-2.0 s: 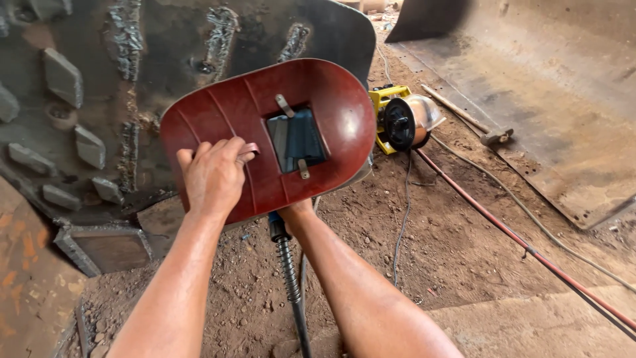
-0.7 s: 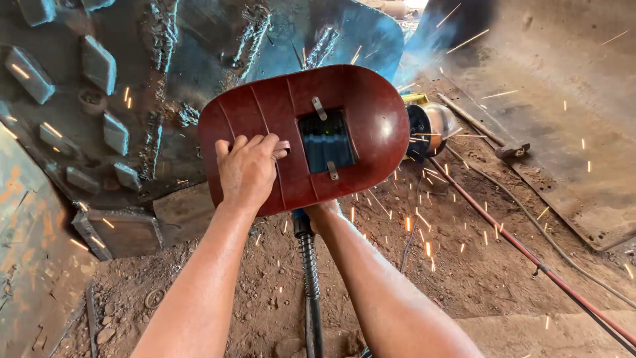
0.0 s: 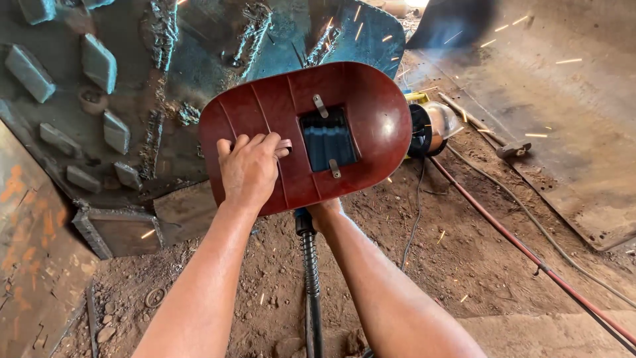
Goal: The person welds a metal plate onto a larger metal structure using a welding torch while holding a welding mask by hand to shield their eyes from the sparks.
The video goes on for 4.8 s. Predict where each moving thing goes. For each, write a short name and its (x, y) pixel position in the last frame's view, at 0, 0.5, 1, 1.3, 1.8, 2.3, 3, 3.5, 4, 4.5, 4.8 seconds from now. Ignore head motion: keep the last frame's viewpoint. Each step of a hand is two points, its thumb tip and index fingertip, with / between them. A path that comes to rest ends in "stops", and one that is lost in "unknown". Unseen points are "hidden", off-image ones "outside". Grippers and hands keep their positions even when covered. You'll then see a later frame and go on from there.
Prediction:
red handheld welding mask: (306, 135) (307, 134) (308, 134) (306, 133) (250, 122) (252, 124) (291, 131) (296, 134) (260, 123) (245, 128) (261, 136)
blue-handled welding torch: (303, 219) (304, 218) (305, 218) (305, 217) (295, 190) (298, 190) (301, 215) (305, 216) (325, 182) (397, 183) (406, 183)
left hand: (268, 151)/(274, 148) (270, 150)/(274, 149) (271, 150)/(276, 148) (271, 147)/(274, 147) (235, 145)/(236, 150) (235, 149)/(238, 153) (262, 150)/(264, 154) (267, 151)/(269, 153) (247, 141)/(243, 152) (256, 147)/(246, 159) (269, 154)/(258, 163)
right hand: (297, 188)/(295, 187) (299, 191)/(296, 188) (302, 181)/(301, 181) (303, 175)/(302, 180) (287, 174)/(298, 185) (290, 176)/(301, 189) (301, 177)/(299, 186) (304, 173)/(303, 182) (317, 167)/(322, 173) (393, 175)/(391, 162) (405, 171)/(399, 162)

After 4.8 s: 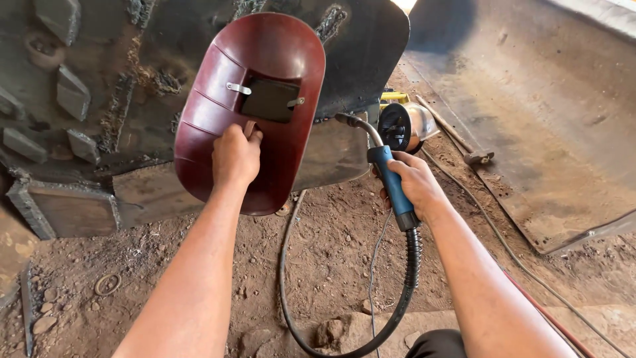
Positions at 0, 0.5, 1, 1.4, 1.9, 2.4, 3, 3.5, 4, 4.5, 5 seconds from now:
red handheld welding mask: (250, 112) (249, 122) (312, 139) (308, 138) (310, 140) (233, 117) (263, 124) (308, 142) (308, 141) (307, 143) (244, 122)
left hand: (258, 131)/(244, 139) (259, 139)/(246, 148) (306, 153)/(290, 156) (302, 153)/(287, 156) (305, 152)/(291, 157) (246, 134)/(235, 145) (268, 141)/(256, 148) (303, 152)/(289, 158) (303, 154)/(289, 159) (301, 155)/(288, 160) (255, 138)/(243, 148)
right hand: (390, 161)/(384, 152) (377, 159)/(370, 154) (377, 153)/(370, 155) (380, 157)/(375, 152) (384, 156)/(378, 155) (380, 154)/(379, 154) (377, 158)/(373, 163) (381, 157)/(375, 153) (381, 156)/(377, 153) (383, 154)/(378, 152) (381, 155)/(378, 162)

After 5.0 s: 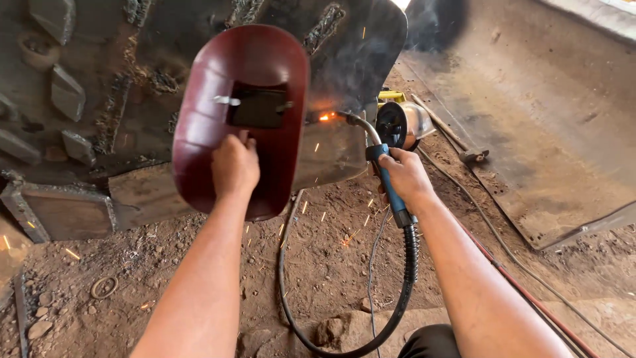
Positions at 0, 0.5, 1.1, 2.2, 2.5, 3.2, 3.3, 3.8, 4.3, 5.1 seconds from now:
red handheld welding mask: (241, 121) (256, 126) (314, 143) (314, 141) (314, 141) (296, 128) (272, 116) (240, 114) (305, 136) (315, 137)
left hand: (253, 138)/(240, 147) (264, 142)/(252, 150) (308, 155)/(295, 161) (308, 153)/(293, 157) (307, 154)/(293, 158) (295, 142)/(279, 149) (276, 134)/(264, 145) (251, 135)/(241, 146) (300, 149)/(287, 158) (307, 153)/(294, 156)

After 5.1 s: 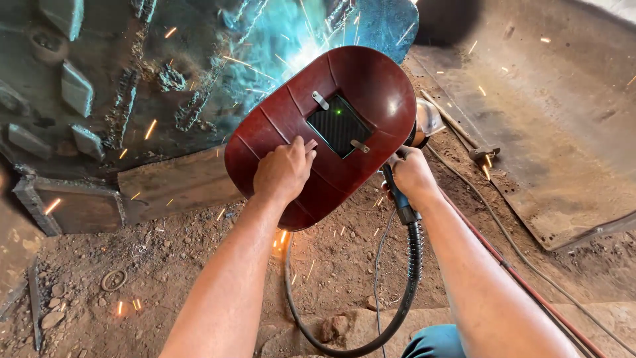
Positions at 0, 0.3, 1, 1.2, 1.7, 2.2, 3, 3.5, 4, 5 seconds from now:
red handheld welding mask: (320, 135) (320, 135) (251, 110) (250, 112) (316, 135) (322, 137) (277, 120) (262, 113) (320, 136) (325, 137)
left hand: (312, 151)/(299, 155) (312, 149)/(299, 155) (263, 130)/(252, 142) (262, 133)/(251, 145) (310, 149)/(297, 155) (316, 153)/(302, 157) (281, 138)/(268, 149) (270, 134)/(260, 146) (314, 149)/(301, 156) (319, 154)/(305, 157)

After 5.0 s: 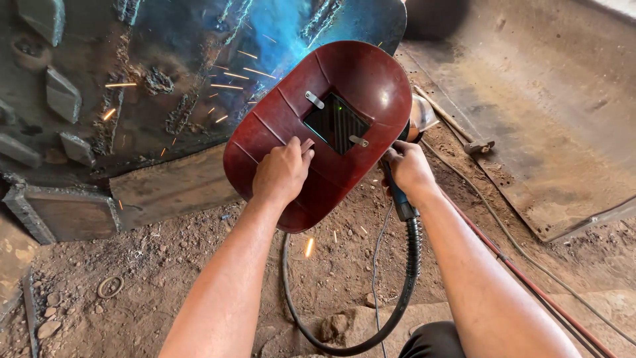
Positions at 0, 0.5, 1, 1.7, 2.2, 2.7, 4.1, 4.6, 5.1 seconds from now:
red handheld welding mask: (317, 134) (253, 106) (281, 121) (315, 132) (200, 93) (171, 95) (271, 111) (247, 125) (221, 132)
blue-handled welding torch: (391, 174) (391, 164) (389, 165) (391, 168) (425, 167) (420, 168) (409, 162) (399, 168) (397, 177)
left hand: (311, 151)/(297, 155) (264, 130)/(253, 140) (283, 139)/(271, 147) (310, 146)/(297, 153) (218, 119)/(216, 133) (193, 113)/(191, 131) (276, 137)/(271, 150) (253, 142)/(243, 153) (231, 148)/(218, 158)
right hand: (386, 148)/(379, 149) (386, 146)/(382, 150) (384, 148)/(382, 147) (387, 146)/(380, 150) (424, 150)/(421, 148) (421, 153)/(418, 147) (408, 143)/(396, 139) (391, 149)/(388, 147) (395, 160)/(385, 162)

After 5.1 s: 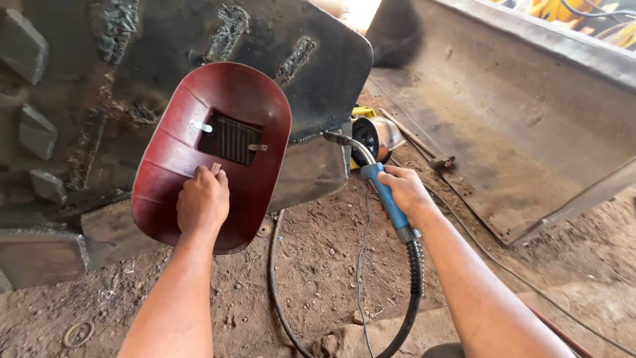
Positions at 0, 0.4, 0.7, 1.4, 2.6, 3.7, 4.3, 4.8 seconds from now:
red handheld welding mask: (212, 156) (217, 151) (216, 148) (255, 141) (264, 127) (320, 153) (316, 153) (315, 151)
left hand: (223, 171)/(210, 182) (228, 166)/(214, 176) (227, 164)/(214, 176) (261, 158)/(250, 168) (267, 145)/(259, 160) (312, 166)/(300, 175) (309, 167)/(298, 177) (308, 166)/(295, 173)
right hand: (379, 174)/(370, 176) (378, 170)/(369, 169) (380, 167)/(374, 164) (378, 163)/(372, 165) (380, 161)/(375, 158) (390, 164)/(373, 164) (385, 162)/(371, 168) (383, 159)/(372, 167)

